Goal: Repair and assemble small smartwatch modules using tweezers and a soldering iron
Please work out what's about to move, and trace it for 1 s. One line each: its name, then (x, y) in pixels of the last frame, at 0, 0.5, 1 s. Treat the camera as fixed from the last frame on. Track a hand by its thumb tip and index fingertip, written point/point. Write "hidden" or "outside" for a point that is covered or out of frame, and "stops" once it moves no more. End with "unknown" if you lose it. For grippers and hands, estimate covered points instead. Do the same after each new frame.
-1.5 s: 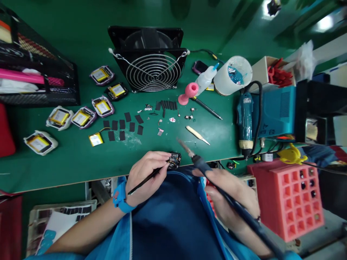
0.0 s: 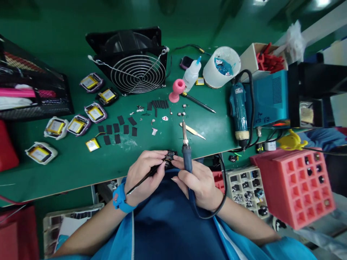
dark blue soldering iron: (188, 160) (206, 156) (206, 177)
right hand: (174, 177)/(177, 181) (204, 194)/(195, 157) (200, 184)/(203, 176)

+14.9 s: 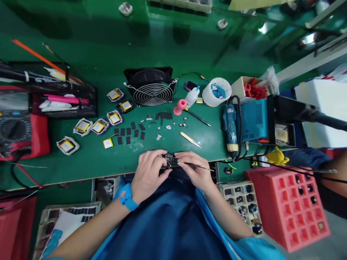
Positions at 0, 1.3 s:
black tweezers: (195, 166) (189, 152)
right hand: (179, 163)/(176, 164) (172, 157)/(172, 158)

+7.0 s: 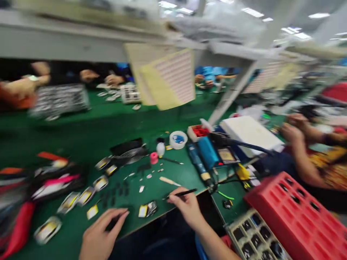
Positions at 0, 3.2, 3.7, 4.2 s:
black tweezers: (181, 194) (165, 235) outside (169, 215)
right hand: (169, 198)/(169, 199) (168, 235)/(167, 238) outside (155, 222)/(164, 214)

